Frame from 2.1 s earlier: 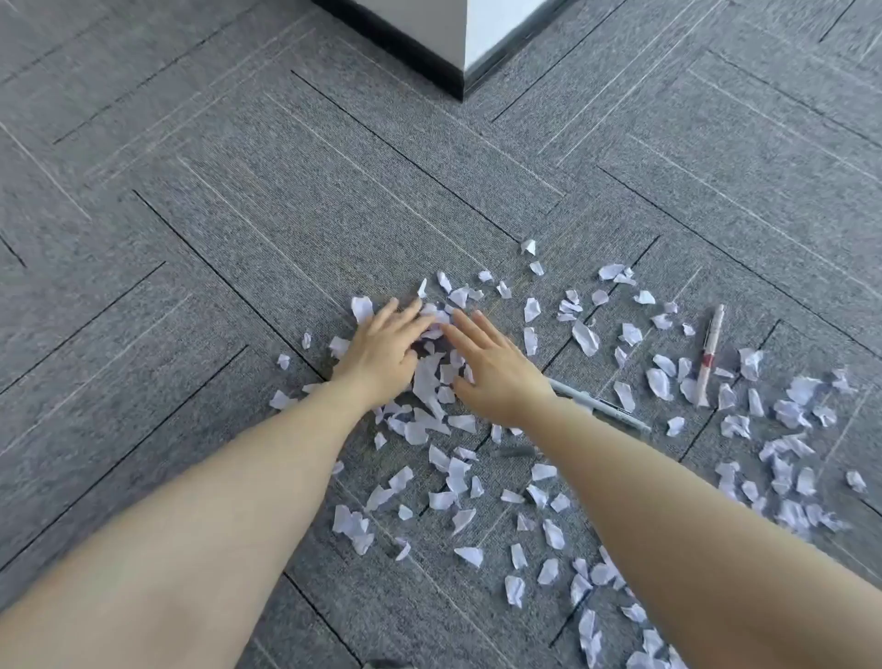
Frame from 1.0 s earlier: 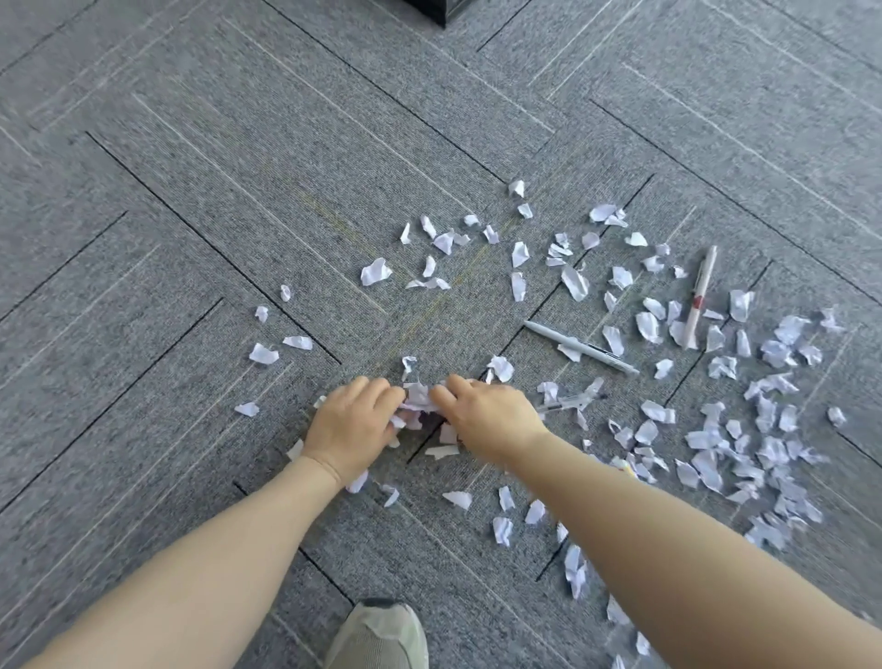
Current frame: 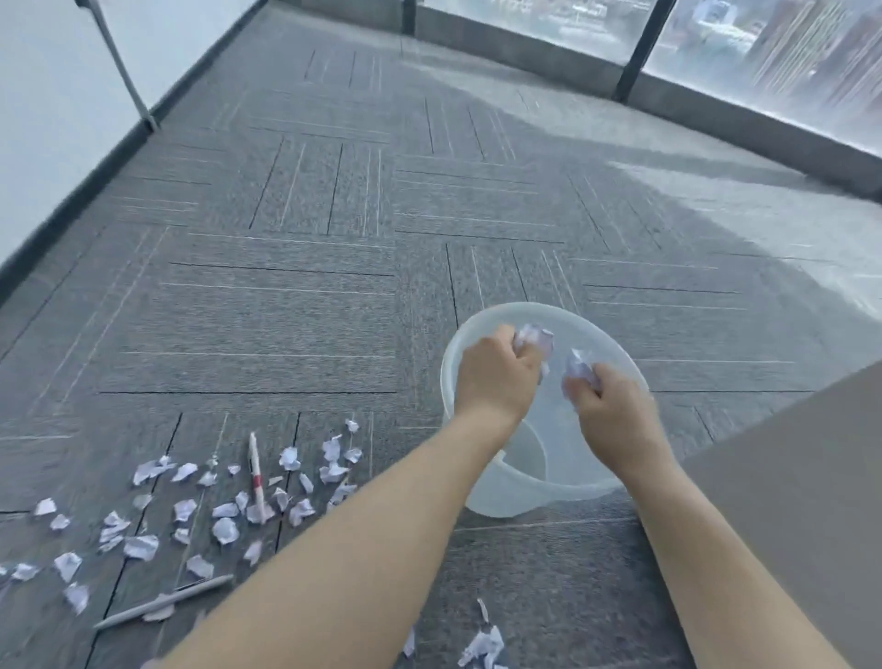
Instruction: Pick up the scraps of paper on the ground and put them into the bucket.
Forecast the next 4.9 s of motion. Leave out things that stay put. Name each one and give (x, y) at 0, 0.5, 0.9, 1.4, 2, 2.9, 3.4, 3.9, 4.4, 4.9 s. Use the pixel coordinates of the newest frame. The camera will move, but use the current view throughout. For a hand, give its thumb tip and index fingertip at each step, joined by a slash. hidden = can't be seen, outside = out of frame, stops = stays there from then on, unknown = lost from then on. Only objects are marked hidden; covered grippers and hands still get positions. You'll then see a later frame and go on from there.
handful of white paper scraps: (344, 547) (344, 547) (346, 548) (360, 592) (350, 638) (525, 388) hidden hidden hidden hidden
left hand: (530, 330)/(530, 370) (395, 364)/(415, 387) (306, 527)/(316, 475) (315, 581)/(328, 557) (369, 666)/(334, 589) (494, 338)/(493, 366) (391, 379)/(410, 395) (243, 541)/(227, 495) (231, 545)/(249, 521) (277, 587)/(301, 563)
right hand: (576, 378)/(581, 402) (479, 380)/(460, 380) (351, 502)/(338, 467) (378, 588)/(360, 548) (353, 619)/(351, 575) (543, 352)/(533, 376) (461, 388)/(436, 389) (300, 487)/(288, 453) (295, 486)/(284, 457) (330, 505)/(313, 484)

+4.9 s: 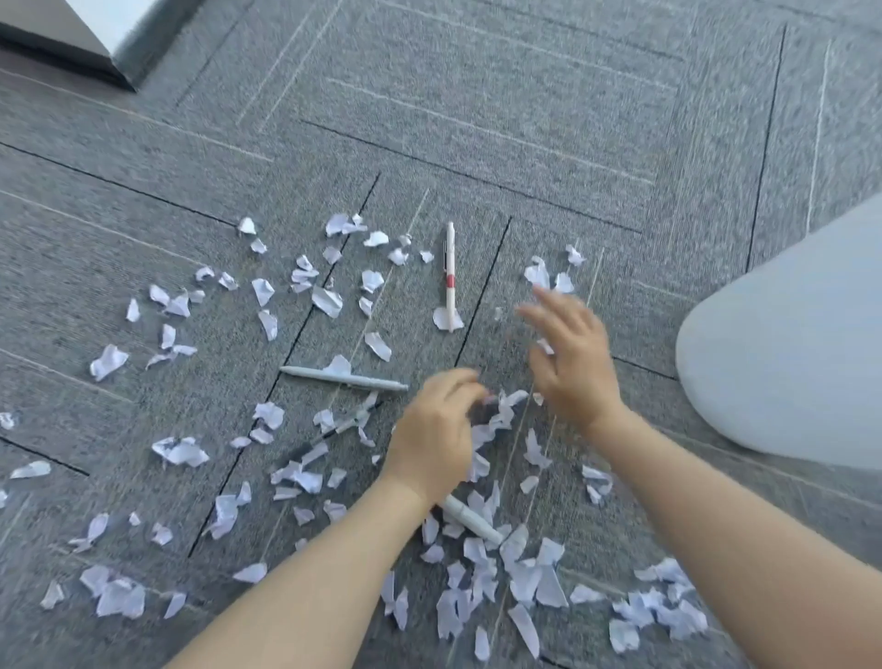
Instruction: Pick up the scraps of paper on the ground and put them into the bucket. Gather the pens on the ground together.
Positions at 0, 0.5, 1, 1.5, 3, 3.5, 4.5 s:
thick white pen with orange tip: (467, 517) (457, 544) (445, 576) (430, 614) hidden (401, 578) (466, 421)
clear pen with black grip: (332, 436) (332, 436) (332, 436) (332, 436) (332, 436) (345, 423) (462, 405)
handful of white paper scraps: (492, 428) (503, 484) (478, 514) (481, 510) outside hidden hidden
left hand: (459, 403)/(484, 388) (522, 502)/(493, 406) (496, 551)/(462, 429) (494, 541)/(460, 465) (709, 245)/(713, 286) (326, 431)/(322, 433) (364, 387)/(370, 361)
right hand: (532, 340)/(518, 307) (524, 466)/(501, 419) (489, 549)/(471, 452) (490, 511)/(495, 479) outside (394, 530)/(423, 542) (474, 295)/(484, 305)

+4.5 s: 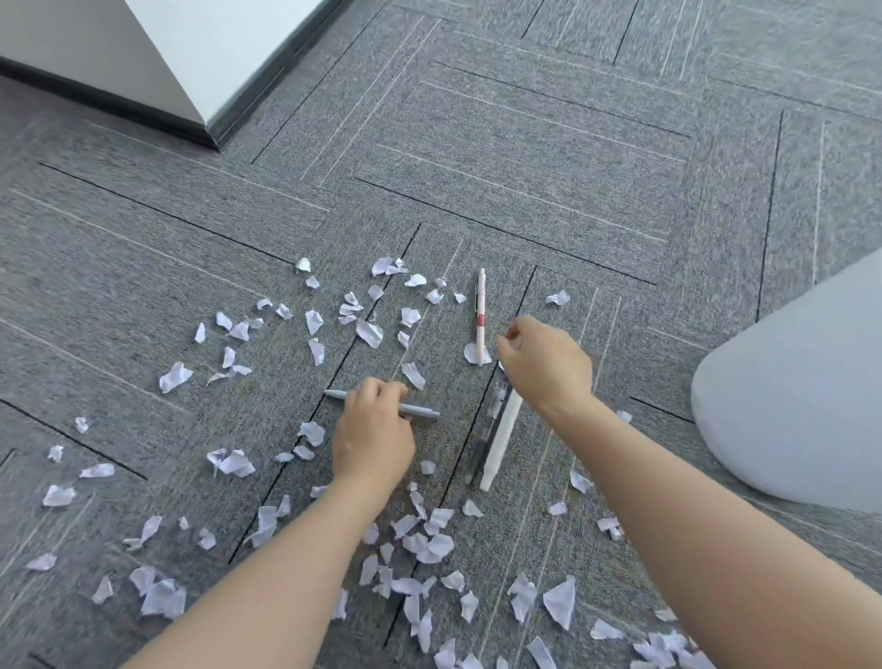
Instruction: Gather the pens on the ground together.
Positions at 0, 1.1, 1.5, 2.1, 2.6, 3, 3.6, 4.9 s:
light blue-gray pen: (383, 404) (424, 469) stops
handful of white paper scraps: (423, 549) (423, 549) (423, 549) (423, 549) (423, 549) (423, 549) (410, 551) (384, 569)
left hand: (400, 410)/(406, 387) (389, 389)/(410, 349) (381, 390)/(397, 360) (404, 418)/(422, 357) (396, 461)/(418, 442) (359, 455)/(388, 435) (370, 477)/(385, 491) (301, 472)/(312, 423)
right hand: (503, 331)/(511, 341) (502, 369)/(491, 332) (487, 373)/(459, 337) (477, 366)/(458, 365) (471, 433)/(455, 426) (458, 461)/(449, 472) (464, 557)/(432, 536) (351, 510)/(328, 469)

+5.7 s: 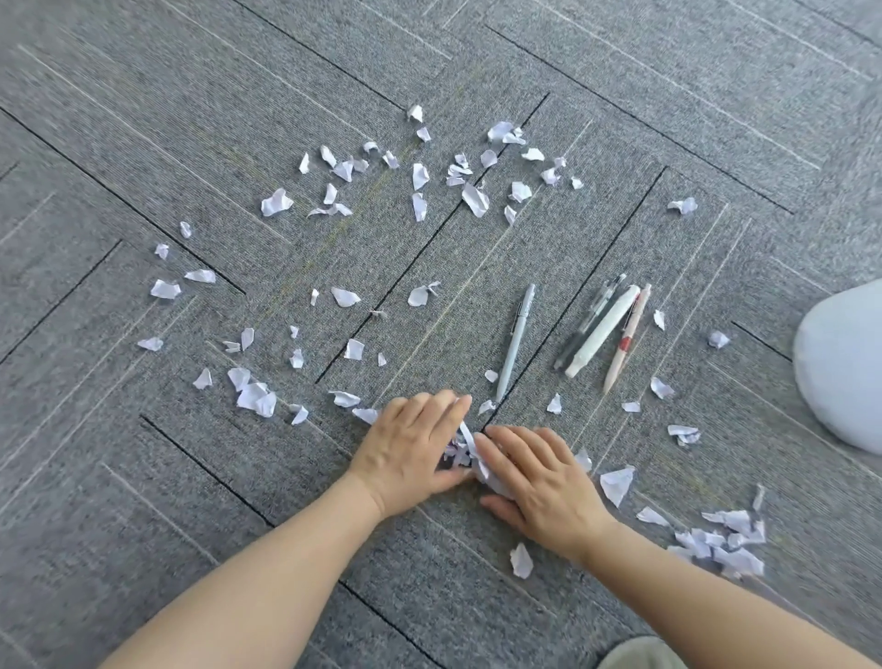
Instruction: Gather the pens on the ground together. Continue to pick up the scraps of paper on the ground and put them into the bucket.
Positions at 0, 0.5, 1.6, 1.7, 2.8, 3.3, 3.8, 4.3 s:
handful of white paper scraps: (467, 450) (485, 439) outside outside hidden hidden hidden hidden
handful of white paper scraps: (469, 179) (469, 179) (469, 179) (469, 179) (484, 189) (473, 219) (461, 228) (467, 247)
left hand: (469, 471)/(460, 395) (464, 430)/(452, 436) outside outside (449, 233)/(436, 186) (436, 227)/(410, 182) (429, 231)/(411, 186) (335, 173)/(299, 135)
right hand: (478, 496)/(480, 435) (518, 452)/(510, 443) outside outside (561, 189)/(574, 138) (495, 142)/(510, 106) (474, 165)/(480, 135) (424, 148)/(421, 107)

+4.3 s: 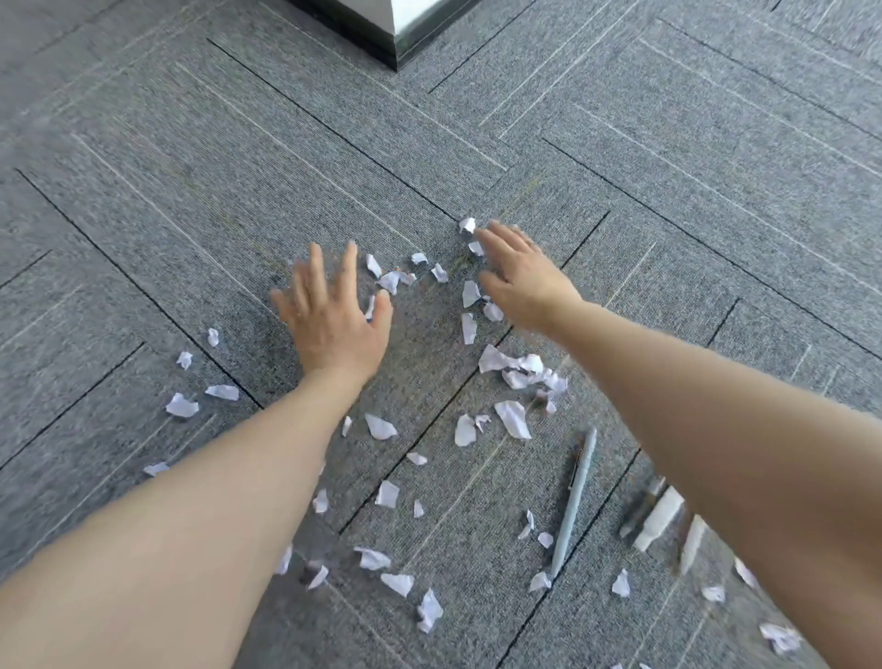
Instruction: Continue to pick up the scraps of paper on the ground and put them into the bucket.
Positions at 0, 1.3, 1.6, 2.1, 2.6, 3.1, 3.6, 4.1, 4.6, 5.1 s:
handful of white paper scraps: (517, 372) (452, 382) (453, 424) (453, 416) (611, 353) outside hidden hidden hidden hidden
left hand: (380, 289)/(346, 247) (438, 400)/(438, 344) (449, 497)/(441, 396) (443, 416)/(426, 409) (627, 363)/(612, 385) outside outside (464, 417)/(450, 372) (392, 447)/(373, 394) (375, 430)/(358, 380)
right hand: (478, 268)/(476, 223) (474, 373)/(480, 326) (441, 454)/(457, 376) (464, 418)/(468, 407) (744, 326)/(756, 356) outside unknown

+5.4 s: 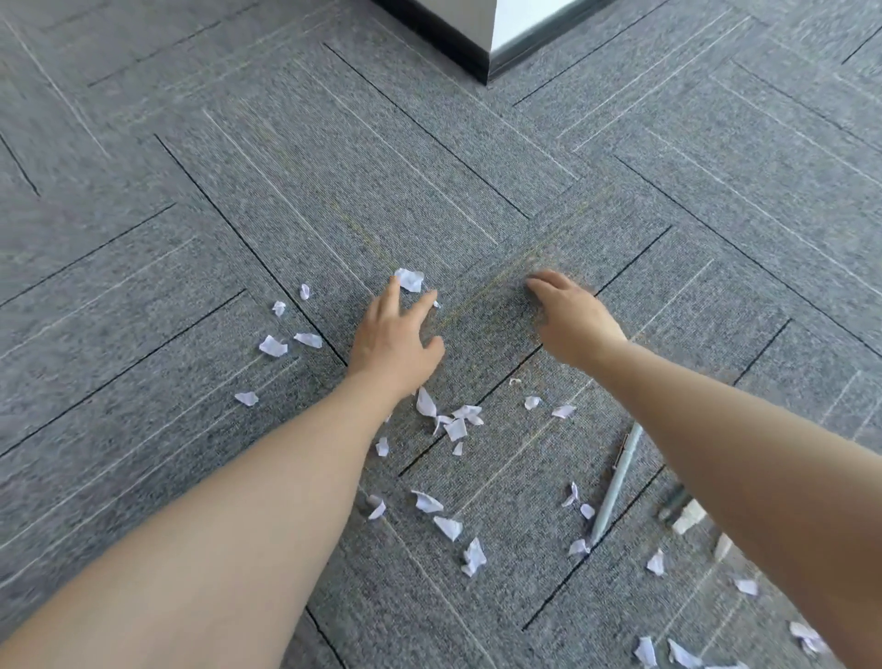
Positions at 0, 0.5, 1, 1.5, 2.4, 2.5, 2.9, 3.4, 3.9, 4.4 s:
handful of white paper scraps: (449, 421) (449, 421) (455, 424) (468, 452) (404, 425) (407, 425) (434, 435) (459, 455) (456, 483) (479, 498)
left hand: (440, 336)/(430, 286) (430, 310)/(442, 312) (424, 424)/(447, 412) (297, 366)/(269, 327) (340, 417)/(370, 395) (320, 405)/(341, 376) (396, 453)/(400, 404) (433, 479)/(442, 433) (485, 562)/(425, 456) (490, 540)/(444, 456)
right hand: (561, 315)/(526, 275) (540, 388)/(504, 352) (490, 458)/(460, 417) (387, 378)/(348, 346) (408, 364)/(390, 385) (438, 340)/(406, 336) (469, 420)/(434, 429) (491, 432)/(457, 441) (441, 412)/(400, 390) (485, 525)/(462, 434)

